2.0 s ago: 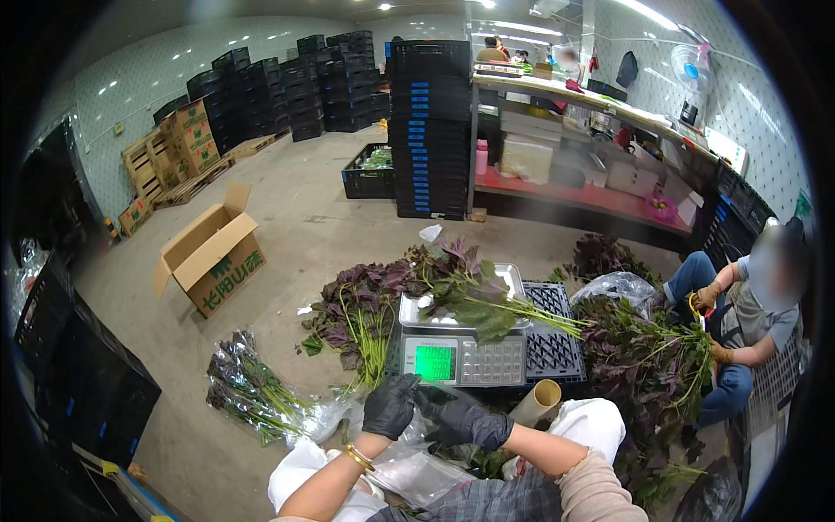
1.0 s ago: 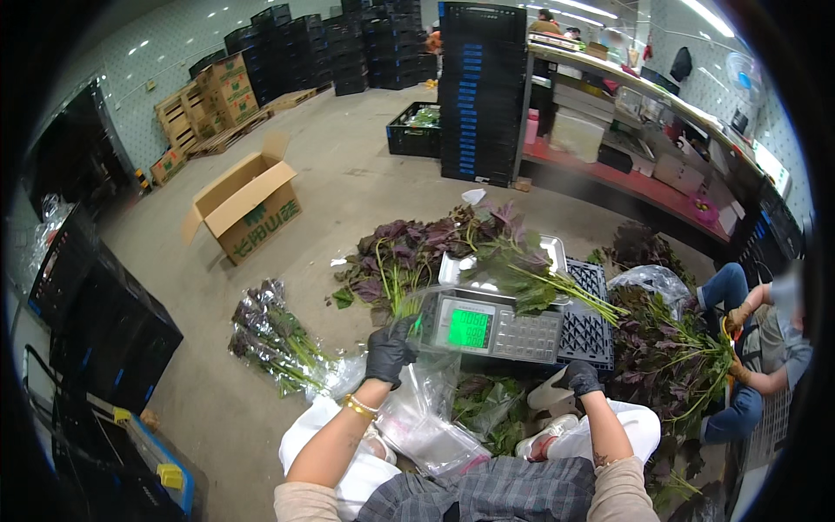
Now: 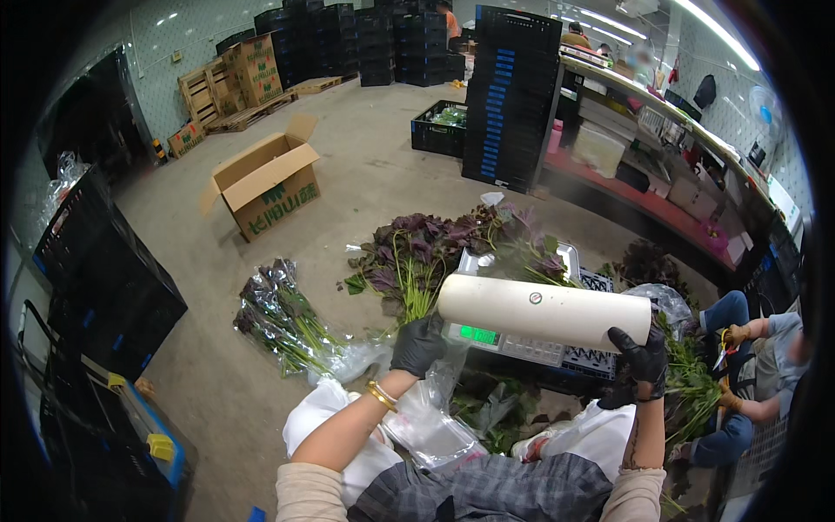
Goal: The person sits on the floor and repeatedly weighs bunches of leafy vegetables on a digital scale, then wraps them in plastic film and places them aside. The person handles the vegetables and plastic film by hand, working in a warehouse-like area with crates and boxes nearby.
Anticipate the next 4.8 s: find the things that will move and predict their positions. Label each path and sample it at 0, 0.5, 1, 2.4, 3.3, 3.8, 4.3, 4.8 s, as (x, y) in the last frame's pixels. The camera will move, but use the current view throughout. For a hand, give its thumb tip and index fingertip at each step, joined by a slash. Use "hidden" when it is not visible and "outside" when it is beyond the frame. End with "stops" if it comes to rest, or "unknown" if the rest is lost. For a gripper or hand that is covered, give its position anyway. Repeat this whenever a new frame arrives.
white hollow tube: (544, 313) (541, 359) (539, 335) (529, 328) (487, 337) (457, 292) (459, 337) (481, 325)
clear plastic sleeve bag: (444, 359) (424, 373) (424, 333) (478, 329) (508, 338) (458, 303) (454, 354) (476, 347)
left hand: (445, 316)/(440, 335) (459, 345)/(466, 317) (487, 358)/(496, 306) (520, 341)/(555, 310) (497, 345)/(527, 314) (480, 331)/(444, 276) (457, 339)/(424, 285) (494, 344)/(468, 300)
right hand: (613, 332)/(616, 323) (585, 392)/(588, 366) (605, 361)/(607, 350) (603, 342)/(603, 334) (547, 325)/(552, 310) (530, 228)/(525, 194) (447, 313)/(460, 278) (584, 290)/(594, 265)

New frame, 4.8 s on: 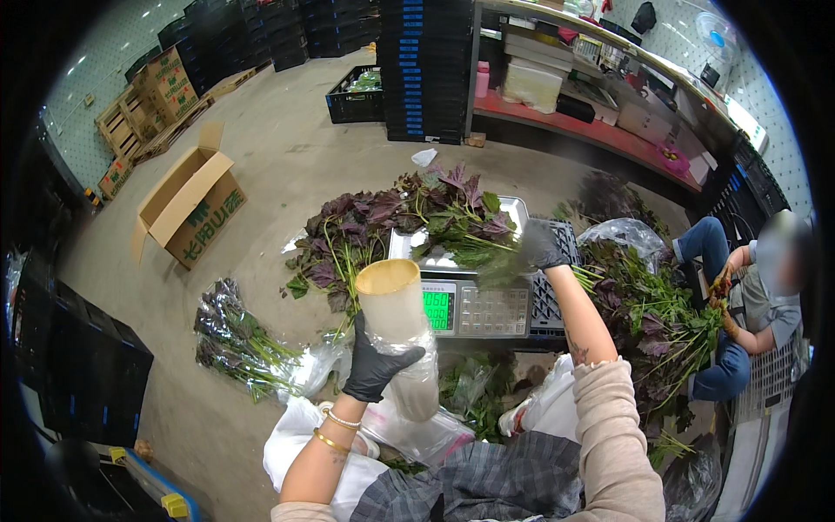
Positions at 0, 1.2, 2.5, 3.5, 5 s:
white hollow tube: (401, 337) (412, 337) (390, 345) hidden (447, 296)
clear plastic sleeve bag: (404, 359) (404, 356) (387, 354) hidden (455, 286)
green and purple leafy bunch: (476, 228) (565, 133) (463, 213) (377, 233) (541, 161)
left hand: (423, 352)/(382, 307) (432, 379)/(389, 322) (409, 370)/(364, 310) (407, 353)/(384, 315) (407, 374)/(403, 346)
right hand: (521, 246)/(527, 216) (557, 160)/(545, 142) (454, 250)/(438, 226) (392, 289)/(387, 264) (526, 215)/(521, 222)

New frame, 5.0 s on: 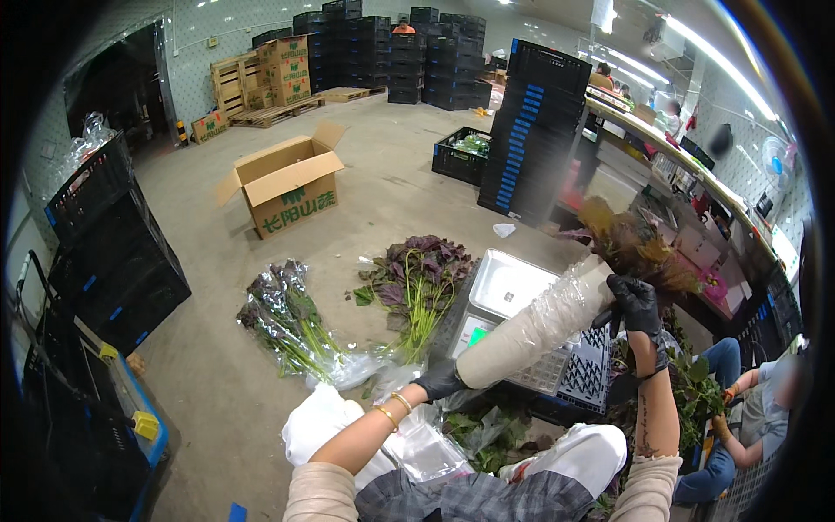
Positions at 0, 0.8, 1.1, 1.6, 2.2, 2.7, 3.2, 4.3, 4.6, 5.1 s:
white hollow tube: (538, 326) (596, 263) (610, 249) (561, 379) (556, 424) stops
clear plastic sleeve bag: (545, 321) (528, 323) (498, 351) (407, 305) (441, 306) (485, 328) (500, 330) (492, 347) (501, 342) (497, 322)
green and purple leafy bunch: (626, 254) (526, 340) (490, 365) (410, 299) (445, 300) (487, 328) (501, 340) (495, 351) (504, 342) (499, 329)
left hand: (472, 385)/(474, 364) (474, 387)/(464, 326) (504, 363)/(501, 332) (431, 340)/(426, 323) (446, 359)/(445, 344) (475, 385)/(471, 352) (494, 277)/(500, 270) (534, 297)/(545, 287) (525, 262)/(538, 259) (533, 228)/(543, 219)
right hand: (613, 279)/(607, 285) (669, 207)/(656, 206) (667, 179)/(656, 175) (569, 366)/(577, 362) (560, 421)/(564, 418) (576, 287)/(570, 279) (590, 299)/(578, 291) (572, 275)/(575, 270) (654, 316)/(658, 310) (570, 297)/(565, 274)

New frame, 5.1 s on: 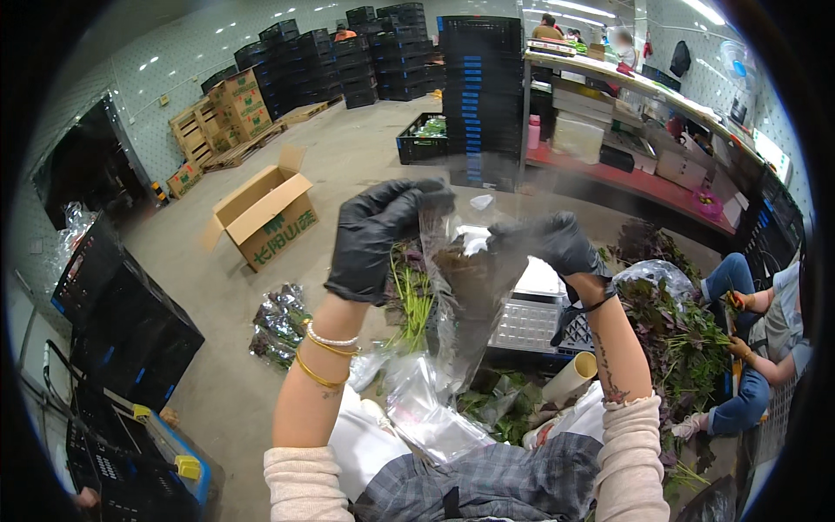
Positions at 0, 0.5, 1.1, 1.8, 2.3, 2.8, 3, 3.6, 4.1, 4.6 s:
clear plastic sleeve bag: (467, 294) (469, 302) (459, 309) (333, 333) (293, 329) stops
green and purple leafy bunch: (467, 300) (469, 309) (459, 309) (321, 325) (293, 329) stops
purple leafy bunch: hidden hidden hidden hidden (372, 257) (387, 256) (389, 257) (401, 261) (414, 269) (404, 176)
left hand: (422, 201)/(438, 189) (418, 245)/(427, 225) (417, 247)/(400, 222) (258, 288)/(266, 276) (296, 317)/(287, 305) (298, 327)/(300, 319) (303, 323)/(307, 317) (317, 318)/(326, 318) (309, 322)/(319, 323) (321, 322)/(328, 316)
right hand: (507, 253)/(499, 232) (526, 234)/(517, 219) (495, 245)/(493, 227) (441, 381)/(429, 341) (380, 347)/(391, 337) (415, 310)/(419, 305) (411, 314)/(414, 312) (412, 312)/(417, 312) (432, 309)/(440, 306) (424, 246)/(427, 239)

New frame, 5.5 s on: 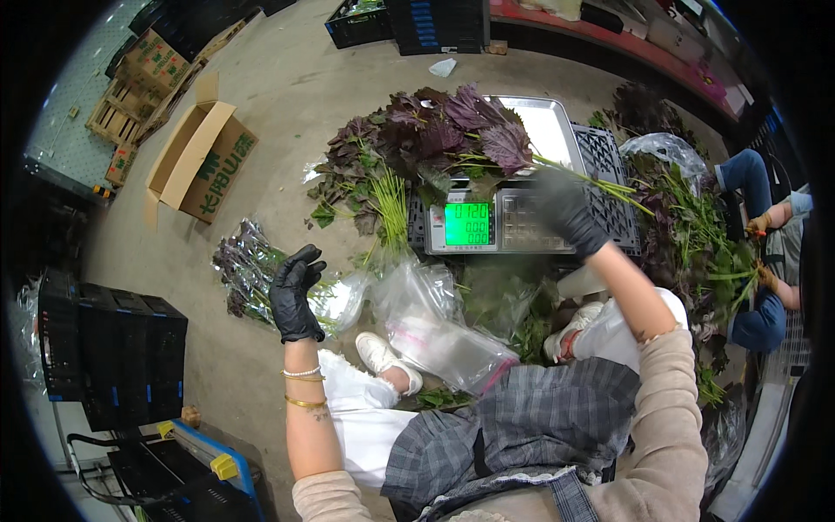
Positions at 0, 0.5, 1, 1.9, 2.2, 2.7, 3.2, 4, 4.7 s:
purple leafy bunch: (476, 141) (476, 141) (476, 141) (476, 141) (492, 136) (467, 61) (484, 123) (477, 126) (477, 126)
clear plastic sleeve bag: (437, 339) (425, 325) (391, 295) (485, 368) (498, 323) (489, 321) (490, 319) (479, 283) (475, 316)
left hand: (302, 264)/(307, 251) (284, 275)/(293, 259) (287, 269)/(297, 252) (484, 320)/(487, 284) (458, 277)/(460, 269) (485, 301)/(491, 284) (482, 299)/(488, 284) (427, 249)/(436, 241) (451, 249)/(456, 239)
right hand: (526, 206)/(530, 190) (431, 312)/(444, 297) (458, 266)/(444, 247) (536, 284)/(522, 281) (591, 179)/(596, 162) (594, 158)/(585, 171) (594, 171)/(596, 165) (676, 118)/(676, 112) (499, 242)/(483, 209)

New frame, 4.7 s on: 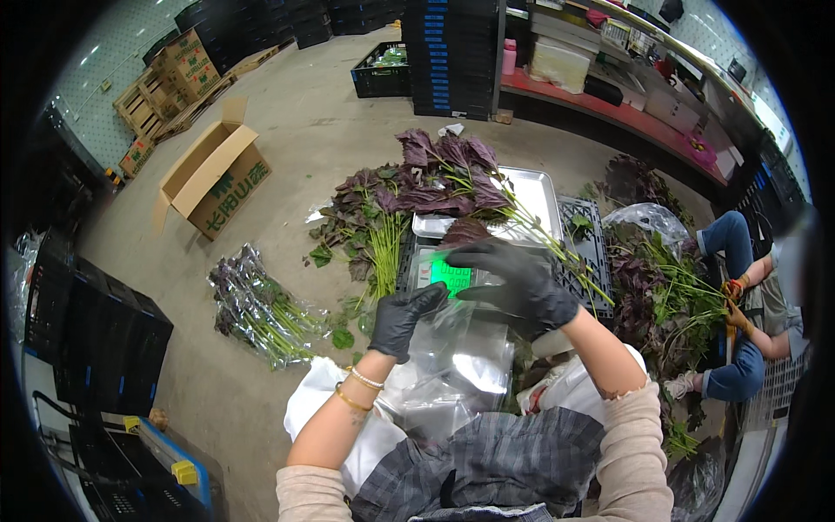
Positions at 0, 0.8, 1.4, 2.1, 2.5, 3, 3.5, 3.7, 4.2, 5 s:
white hollow tube: (553, 342) (553, 342) (563, 342) (539, 308) (514, 292) (492, 318) (512, 294) (518, 309) (461, 330) (489, 321)
clear plastic sleeve bag: (444, 346) (425, 375) (432, 336) (418, 345) (403, 348) (367, 330) (360, 278) (363, 313) (461, 333) (452, 333)
left hand: (432, 295)/(437, 287) (419, 310)/(414, 298) (405, 298)/(411, 294) (402, 298)/(399, 294) (394, 289)/(408, 289) (414, 311)/(418, 279) (429, 328)/(448, 289) (473, 347)/(475, 270) (509, 354)/(526, 281) (462, 355)/(480, 304)
right hand: (472, 290)/(460, 261) (432, 358)/(434, 347) (552, 340)/(570, 330) (619, 292)/(616, 279) (601, 300)/(600, 288) (564, 348)/(570, 330) (602, 312)/(601, 298) (588, 321)/(589, 304) (560, 327)/(560, 310) (567, 319)/(565, 303)

